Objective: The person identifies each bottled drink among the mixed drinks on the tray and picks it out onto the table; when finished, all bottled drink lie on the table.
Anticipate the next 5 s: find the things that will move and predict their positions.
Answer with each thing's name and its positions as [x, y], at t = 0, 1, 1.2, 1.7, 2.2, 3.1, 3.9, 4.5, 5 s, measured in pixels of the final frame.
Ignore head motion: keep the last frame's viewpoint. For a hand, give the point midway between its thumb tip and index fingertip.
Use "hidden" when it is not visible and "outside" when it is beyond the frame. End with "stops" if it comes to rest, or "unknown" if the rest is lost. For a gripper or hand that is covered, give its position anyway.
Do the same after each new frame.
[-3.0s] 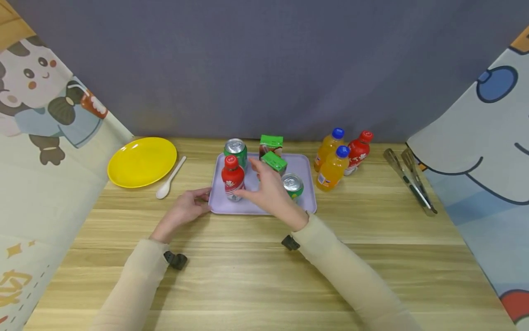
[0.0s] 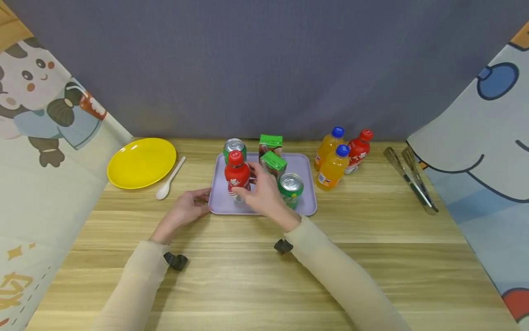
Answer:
red drink bottle with red cap: [237, 176] [257, 166] [264, 162] [289, 152] [309, 153] [340, 168] [370, 173] [365, 173] hidden
right hand: [239, 176] [258, 165] [266, 161] [292, 151] [311, 153] [343, 169] [374, 173] [369, 173] unknown

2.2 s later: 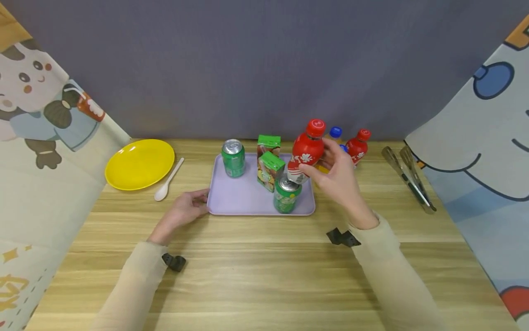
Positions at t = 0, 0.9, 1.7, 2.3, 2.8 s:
red drink bottle with red cap: [307, 153] [338, 167] [368, 172] [363, 173] hidden
right hand: [309, 152] [340, 169] [372, 173] [367, 173] unknown

